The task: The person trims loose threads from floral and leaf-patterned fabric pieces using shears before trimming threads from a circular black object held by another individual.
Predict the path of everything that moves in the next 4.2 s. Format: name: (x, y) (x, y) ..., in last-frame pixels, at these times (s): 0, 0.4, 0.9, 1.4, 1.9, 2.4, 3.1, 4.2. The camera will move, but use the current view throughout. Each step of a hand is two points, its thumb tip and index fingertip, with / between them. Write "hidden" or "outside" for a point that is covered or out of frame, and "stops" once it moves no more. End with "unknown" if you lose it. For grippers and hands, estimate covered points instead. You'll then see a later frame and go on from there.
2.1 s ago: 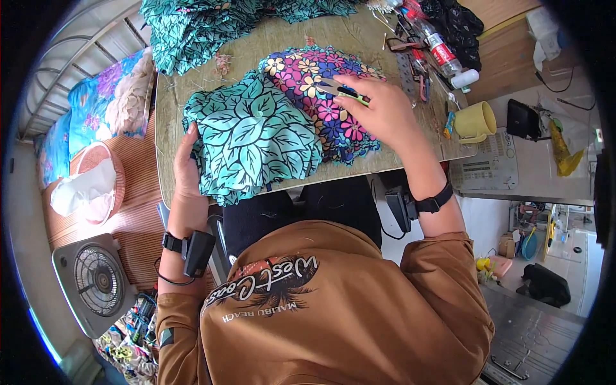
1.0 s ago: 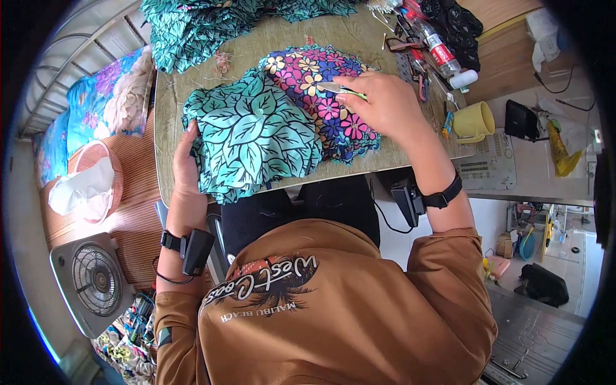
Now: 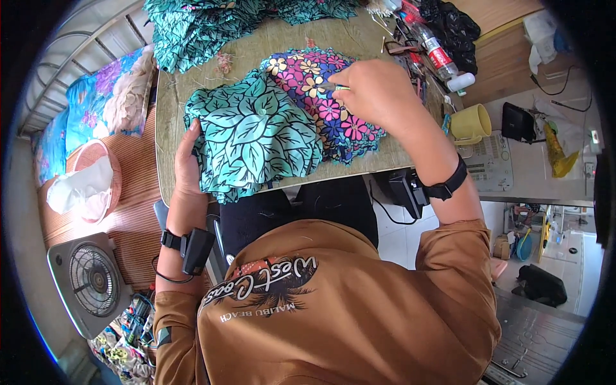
green and blue thread snips: (336, 87) (344, 86) (341, 92) (379, 72) (365, 64) (360, 60) (356, 57) (318, 101)
right hand: (338, 95)/(336, 82) (343, 93)/(341, 76) (336, 101)/(333, 85) (368, 74)/(375, 64) (353, 66)/(363, 62) (349, 64)/(360, 57) (340, 61)/(349, 48) (321, 107)/(327, 94)

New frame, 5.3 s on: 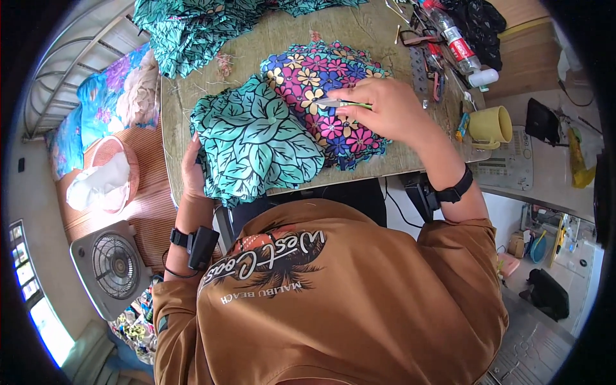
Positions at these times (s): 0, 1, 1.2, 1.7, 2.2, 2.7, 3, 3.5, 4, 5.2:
green and blue thread snips: (343, 103) (270, 150) (312, 115) (360, 114) (371, 116) (378, 115) (376, 109) (397, 94) (386, 71) (363, 66)
bundle of teal leaf-patterned fabric: (255, 141) (247, 137) (219, 117) outside outside stops
two-sided floral and leaf fabric piece: hidden (343, 92) (343, 92) (340, 95) (336, 101) (329, 105) (325, 106) (331, 108) (328, 105) (339, 95)
left hand: (198, 136)/(217, 121) (230, 132)/(237, 119) (204, 101)/(216, 84) outside (165, 17)/(171, 17) (280, 91)/(265, 72) (276, 93)/(259, 75) (312, 117)/(323, 92) (312, 122)/(336, 109) (282, 91)/(294, 83)
right hand: (342, 113)/(331, 93) (271, 171)/(251, 133) (310, 138)/(299, 106) (356, 129)/(352, 106) (360, 126)/(359, 102) (369, 121)/(377, 88) (366, 115)/(375, 82) (380, 95)/(384, 78) (375, 75)/(380, 64) (361, 72)/(371, 64)

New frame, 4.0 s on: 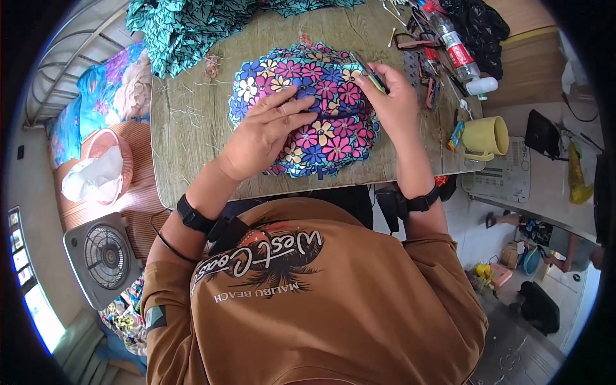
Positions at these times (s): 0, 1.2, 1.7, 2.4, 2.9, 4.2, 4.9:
green and blue thread snips: (372, 74) (347, 68) (335, 77) (326, 87) (333, 89) (333, 88) (320, 80)
two-sided floral and leaf fabric piece: (305, 110) (317, 100) (319, 104) (310, 103) (311, 105) (311, 109) (308, 113)
left hand: (288, 127)/(313, 114) (259, 95)/(273, 85) (250, 93)/(263, 82) (227, 100)/(241, 89) (228, 100)/(243, 91) (226, 103)/(245, 91) (222, 103)/(240, 89)
right hand: (358, 78)/(366, 67) (343, 74)/(356, 66) (333, 87)/(341, 73) (326, 98)/(332, 83) (332, 99)/(337, 83) (333, 91)/(342, 82) (319, 90)/(330, 80)

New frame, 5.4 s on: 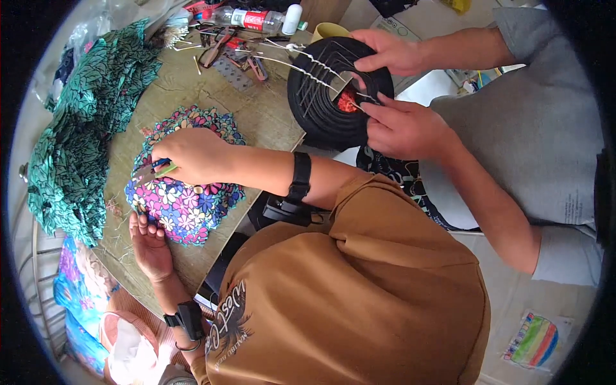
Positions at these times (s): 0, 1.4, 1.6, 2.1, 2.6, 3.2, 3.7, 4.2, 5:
green and blue thread snips: (154, 170) (160, 174) (155, 168) (162, 134) (180, 123) (171, 261) (186, 201) (188, 236) (195, 171)
two-sided floral and leaf fabric piece: (178, 191) (179, 192) (179, 189) (185, 186) (177, 188) (150, 223) (163, 221) (161, 221) (159, 224)
left hand: (133, 231)/(134, 211) (133, 231)/(133, 210) (132, 231)/(133, 210) (153, 226)/(153, 206) (161, 227)/(162, 204) (134, 241)/(150, 214) (143, 232)/(152, 214) (140, 235)/(151, 217) (131, 237)/(141, 213)
right hand: (163, 176)/(160, 161) (166, 179)/(164, 166) (160, 173)/(161, 159) (161, 145)/(160, 128) (175, 139)/(187, 128) (178, 254)/(163, 254) (186, 211)/(174, 199) (195, 237)/(186, 229) (202, 180)/(183, 168)

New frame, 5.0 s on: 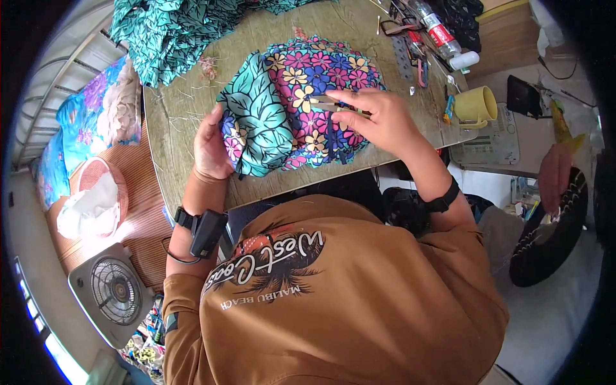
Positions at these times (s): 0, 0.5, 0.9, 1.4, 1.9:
green and blue thread snips: (339, 105) (336, 103) (336, 101) (340, 100) (544, 139)
left hand: (214, 107)/(245, 94) (216, 106)/(245, 94) (218, 105)/(248, 93) (232, 98)/(260, 93) (234, 100)/(260, 89)
right hand: (338, 118)/(330, 93) (333, 111)/(326, 90) (335, 111)/(327, 92) (340, 112)/(334, 90) (562, 145)/(521, 114)

